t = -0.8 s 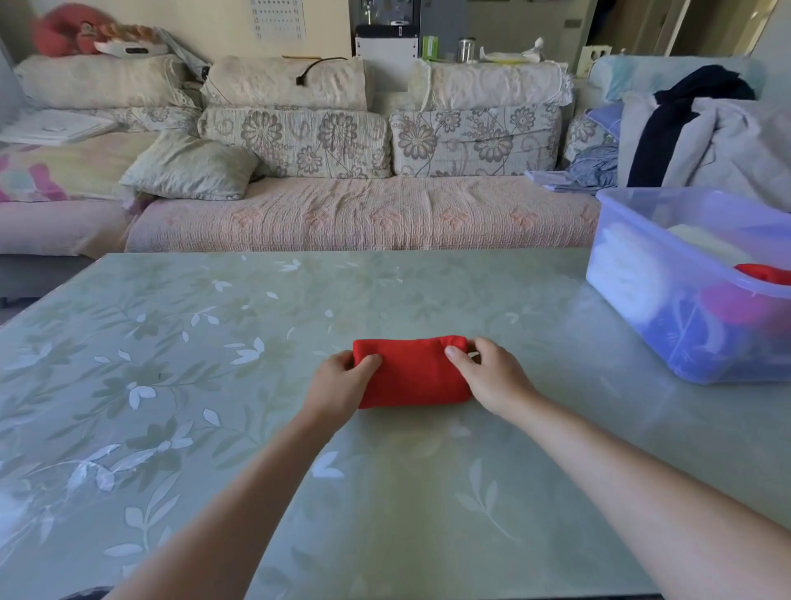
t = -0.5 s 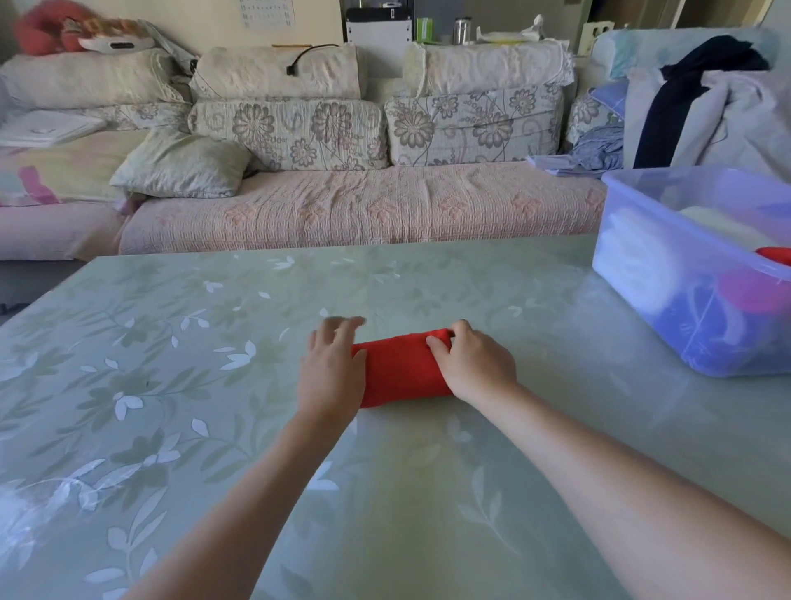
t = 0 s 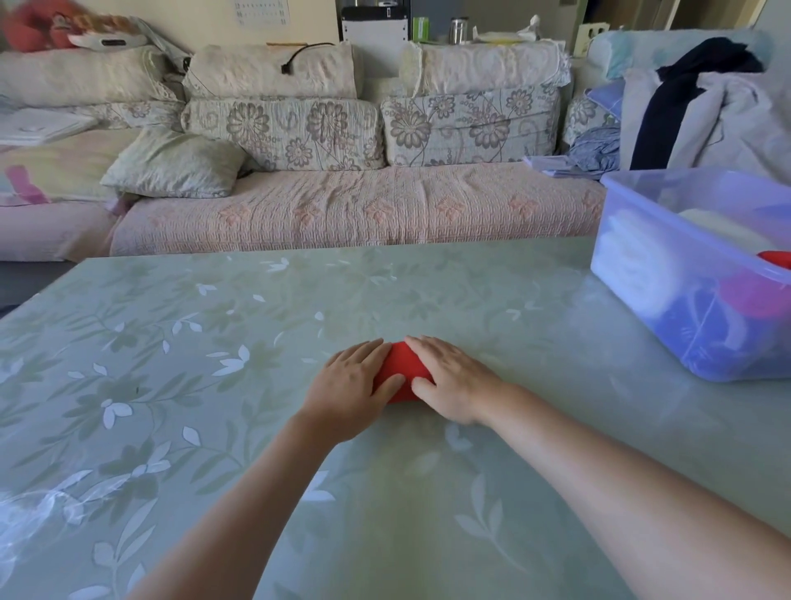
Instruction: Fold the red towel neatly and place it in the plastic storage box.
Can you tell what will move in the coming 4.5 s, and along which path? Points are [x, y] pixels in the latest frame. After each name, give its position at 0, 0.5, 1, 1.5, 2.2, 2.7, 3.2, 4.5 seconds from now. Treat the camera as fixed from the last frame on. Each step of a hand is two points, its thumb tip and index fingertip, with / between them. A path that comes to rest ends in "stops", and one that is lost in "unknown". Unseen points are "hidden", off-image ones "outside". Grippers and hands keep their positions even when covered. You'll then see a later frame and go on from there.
folded red towel: [400, 370] [397, 377] [493, 411] [548, 430] [565, 381] outside [769, 247] [778, 245]
left hand: [401, 376]/[390, 341] [362, 402]/[372, 354] [442, 449]/[453, 400] [547, 410]/[543, 370] [516, 395]/[536, 359] [736, 206]/[759, 167] [719, 258]/[718, 230] [780, 242]/[739, 243]
right hand: [415, 375]/[409, 334] [443, 397]/[419, 349] [566, 406]/[513, 368] [568, 476]/[553, 385] [633, 399]/[585, 348] outside outside/[768, 224] [787, 220]/[774, 221]

